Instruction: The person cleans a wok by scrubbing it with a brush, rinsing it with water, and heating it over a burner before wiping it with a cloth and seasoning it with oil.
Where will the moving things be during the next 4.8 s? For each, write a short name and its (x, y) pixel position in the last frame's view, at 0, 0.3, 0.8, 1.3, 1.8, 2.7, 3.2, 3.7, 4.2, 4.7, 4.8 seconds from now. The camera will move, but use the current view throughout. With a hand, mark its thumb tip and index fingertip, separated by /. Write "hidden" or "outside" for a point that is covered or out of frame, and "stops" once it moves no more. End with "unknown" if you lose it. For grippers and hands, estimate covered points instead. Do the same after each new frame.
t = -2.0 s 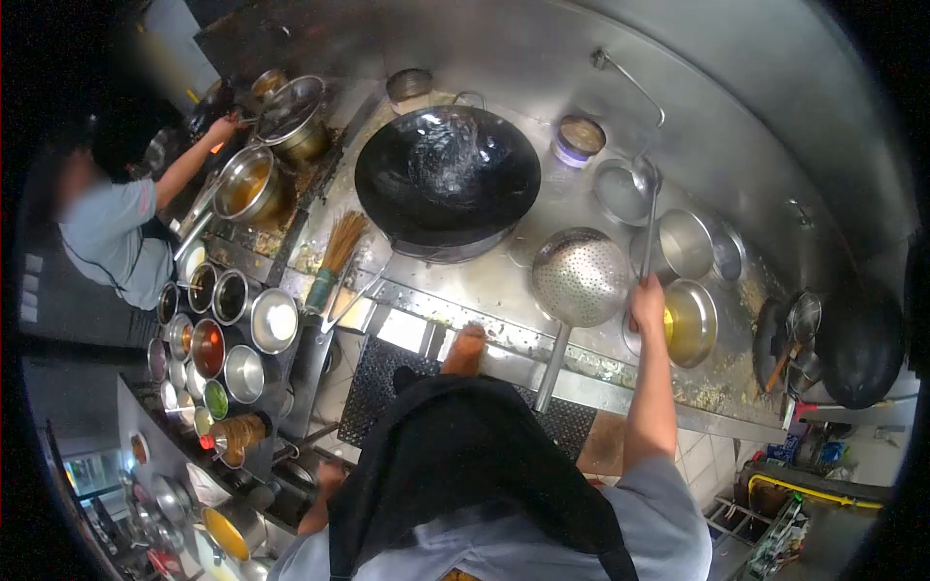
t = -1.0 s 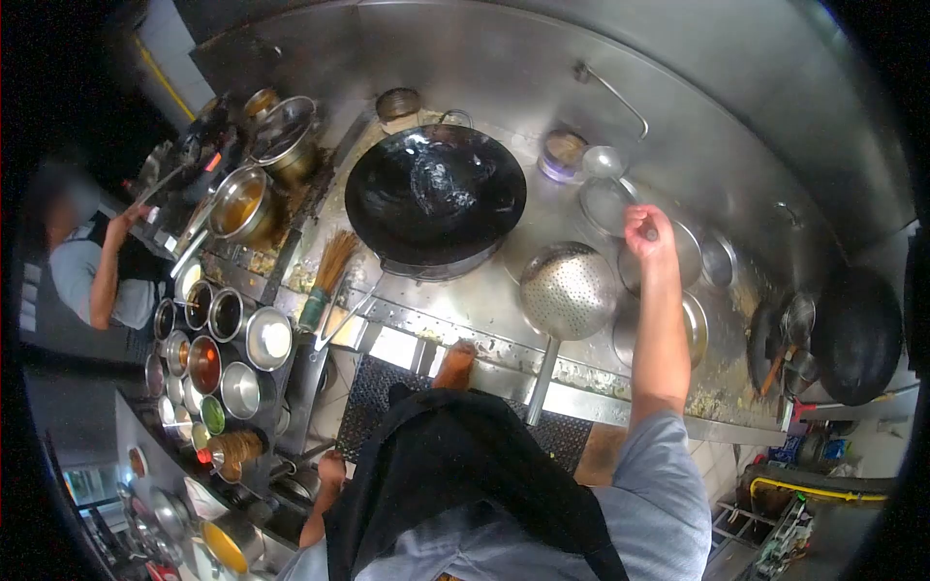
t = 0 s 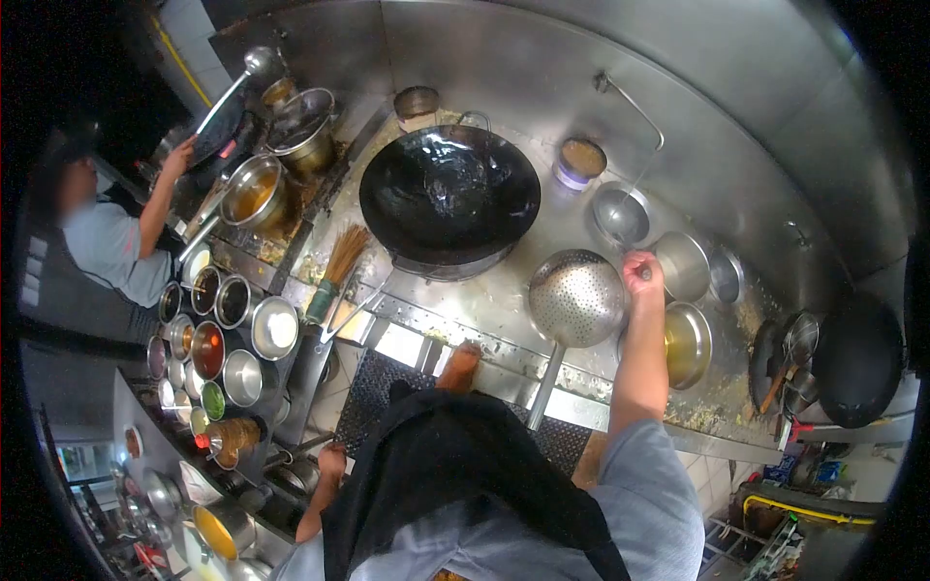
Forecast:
long-handled steel ladle: (629, 240) (634, 200) (625, 190) (601, 222) (594, 173) (613, 180) (616, 232) (610, 186) (517, 113) (573, 143) (596, 177)
bamboo wok brush: (337, 270) (337, 270) (337, 270) (342, 267) (346, 270) (320, 277) (312, 290) (336, 169) (427, 109) (347, 143) (331, 177)
left hand: (341, 444)/(342, 444) (344, 440)/(344, 440) (332, 393)/(334, 388) (327, 294)/(318, 271) (326, 303)/(314, 273) (315, 304)/(303, 290) (308, 323)/(295, 310) (318, 187)/(308, 176) (406, 111)/(401, 108) (320, 161)/(310, 149) (309, 198)/(299, 185)
right hand: (638, 251)/(639, 255) (656, 218)/(658, 223) (621, 229)/(619, 232) (604, 243)/(604, 244) (623, 197)/(617, 194) (601, 242)/(603, 235) (618, 242)/(618, 244) (639, 218)/(623, 209) (540, 122)/(539, 126) (570, 201)/(583, 193) (583, 240)/(592, 230)

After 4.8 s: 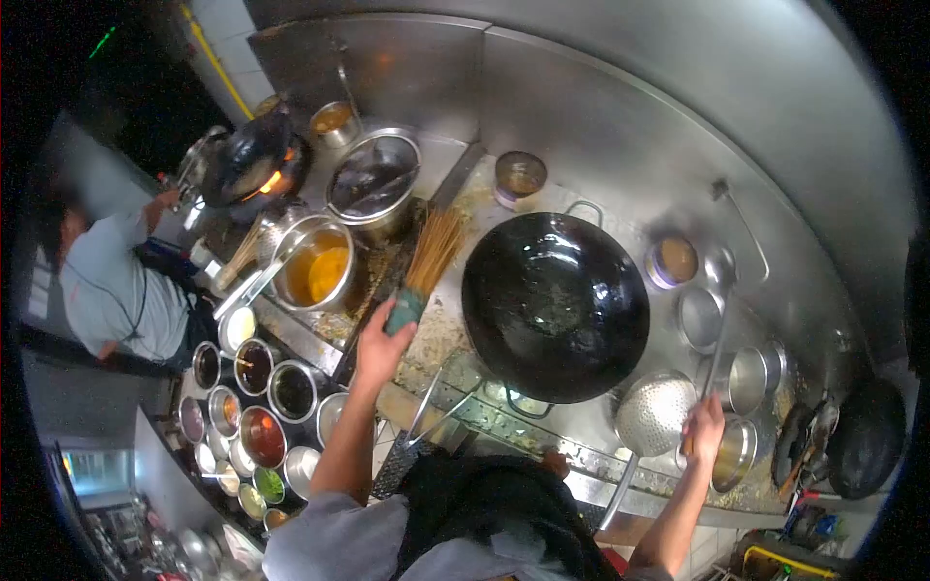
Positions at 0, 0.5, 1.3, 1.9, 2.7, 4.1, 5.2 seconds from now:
long-handled steel ladle: (719, 334) (697, 339) (700, 279) (648, 228) (713, 293) (713, 466) (709, 469)
bamboo wok brush: (423, 272) (396, 333) (431, 227) (461, 205) (471, 199) (401, 323) (388, 368)
left hand: (413, 323)/(393, 296) (388, 374)/(371, 355) (424, 252)/(410, 233) (453, 218)/(448, 206) (458, 206)/(454, 205) (390, 339)/(386, 332) (381, 382)/(374, 372)
right hand: (697, 401)/(703, 385) (696, 362)/(695, 361) (736, 312)/(721, 303) (676, 268)/(677, 269) (715, 369)/(718, 350) (681, 476)/(699, 472) (403, 424)/(396, 403)

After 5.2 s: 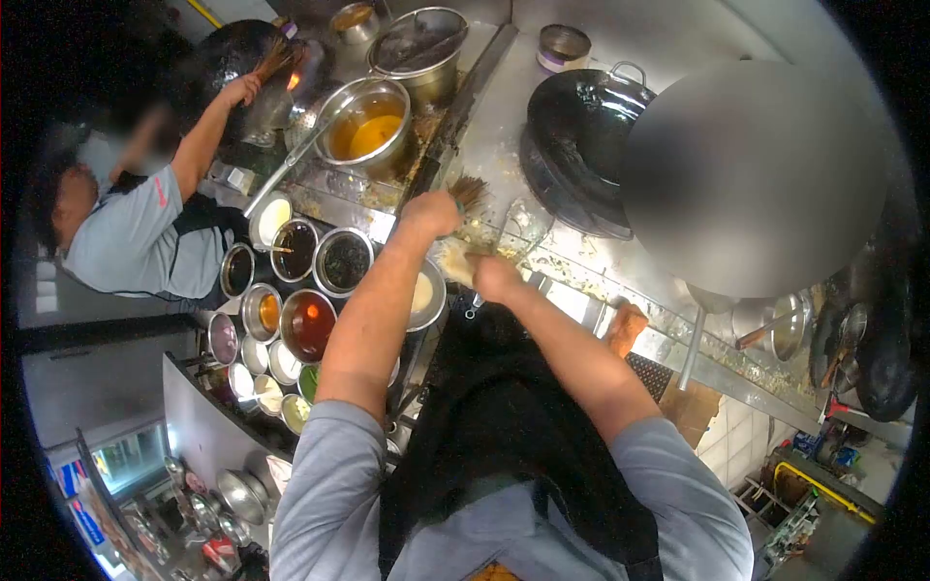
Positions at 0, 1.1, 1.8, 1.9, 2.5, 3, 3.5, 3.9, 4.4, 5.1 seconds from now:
bamboo wok brush: (464, 198) hidden (453, 199) (453, 199) (462, 199) (479, 200) (471, 186) (466, 177) (465, 145) (552, 40)
left hand: (456, 215)/(443, 211) (450, 211)/(448, 204) (444, 219)/(439, 216) (447, 220)/(439, 213) (452, 214)/(440, 211) (468, 218)/(456, 213) (457, 195)/(440, 198) (447, 188)/(438, 190) (453, 163)/(449, 152) (542, 51)/(537, 43)
right hand: (477, 268)/(468, 248) (408, 170)/(401, 136) (536, 313)/(538, 311) (579, 354)/(580, 351) (646, 393)/(646, 393) (705, 413)/(701, 419) (670, 432)/(672, 437) (652, 441)/(656, 442) (621, 442)/(626, 438) unknown

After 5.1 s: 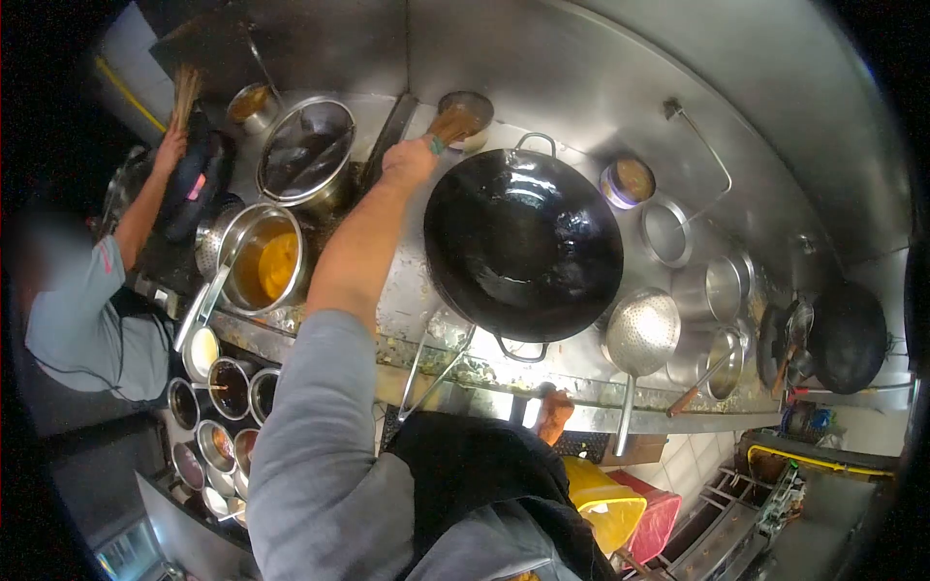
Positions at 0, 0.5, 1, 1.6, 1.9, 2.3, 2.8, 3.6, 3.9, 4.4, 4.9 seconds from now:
bamboo wok brush: (446, 132) (433, 125) (430, 132) (365, 284) (372, 355) (366, 386) (372, 260) (401, 280) (391, 310) (443, 382) (533, 374)
steel tongs: (429, 370) (429, 370) (429, 370) (429, 370) (429, 370) (429, 370) (435, 375) (582, 438) (596, 383) (580, 359) (630, 398)
left hand: (435, 150)/(430, 137) (416, 156)/(410, 137) (419, 159)/(413, 146) (373, 328)/(352, 306) (386, 403)/(357, 379) (377, 432)/(349, 410) (367, 292)/(351, 271) (391, 312)/(385, 289) (381, 335)/(376, 310) (428, 414)/(424, 378) (512, 397)/(513, 372)

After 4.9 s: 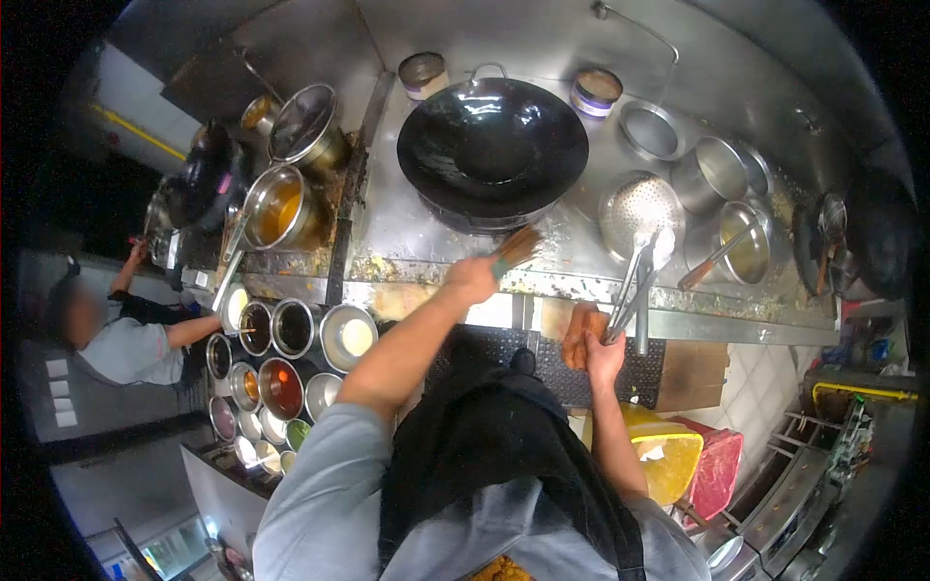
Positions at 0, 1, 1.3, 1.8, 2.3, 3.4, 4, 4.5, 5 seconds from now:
bamboo wok brush: (511, 253) (561, 273) (434, 263) (547, 281) (353, 265) (329, 228) (342, 269) (335, 256) (315, 249)
steel tongs: (638, 283) (654, 293) (649, 289) (649, 293) (579, 261) (445, 290) (424, 282) stops
left hand: (491, 277)/(493, 255) (531, 286)/(545, 276) (424, 278)/(435, 273) (523, 281)/(529, 279) (329, 269)/(335, 267) (307, 251)/(317, 232) (316, 276)/(331, 269) (311, 267)/(323, 260) (321, 301)/(301, 277)
right hand: (590, 329)/(610, 323) (602, 342)/(625, 328) (597, 337)/(618, 324) (593, 340)/(617, 328) (552, 306)/(573, 307) (458, 329)/(470, 340) (428, 309)/(432, 311) (422, 314)/(446, 303) (715, 292)/(715, 297)

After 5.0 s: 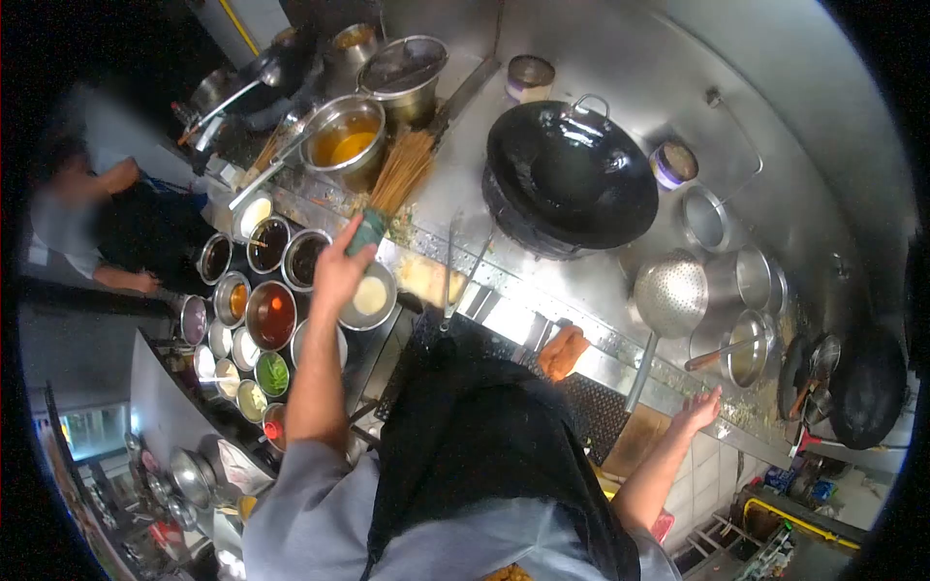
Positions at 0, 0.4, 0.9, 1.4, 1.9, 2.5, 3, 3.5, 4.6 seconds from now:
long-handled steel ladle: (729, 350) (734, 347) (555, 224) (429, 251) (422, 272) (424, 272) (442, 286) (508, 351) (715, 459)
bamboo wok brush: (389, 193) (388, 223) (326, 223) (297, 250) (303, 263) (300, 269) (300, 310) (339, 282) (417, 238)
left hand: (373, 247)/(361, 214) (388, 291)/(361, 261) (327, 298)/(302, 264) (298, 319)/(278, 289) (307, 329)/(292, 299) (304, 336)/(284, 307) (305, 360)/(287, 331) (337, 335)/(324, 307) (413, 282)/(398, 258)
right hand: (713, 382)/(710, 386) (707, 343)/(703, 349) (552, 334)/(554, 319) (455, 313)/(462, 304) (452, 331)/(461, 318) (461, 324)/(462, 318) (461, 321)/(454, 316) (511, 394)/(497, 380) (665, 475)/(673, 471)

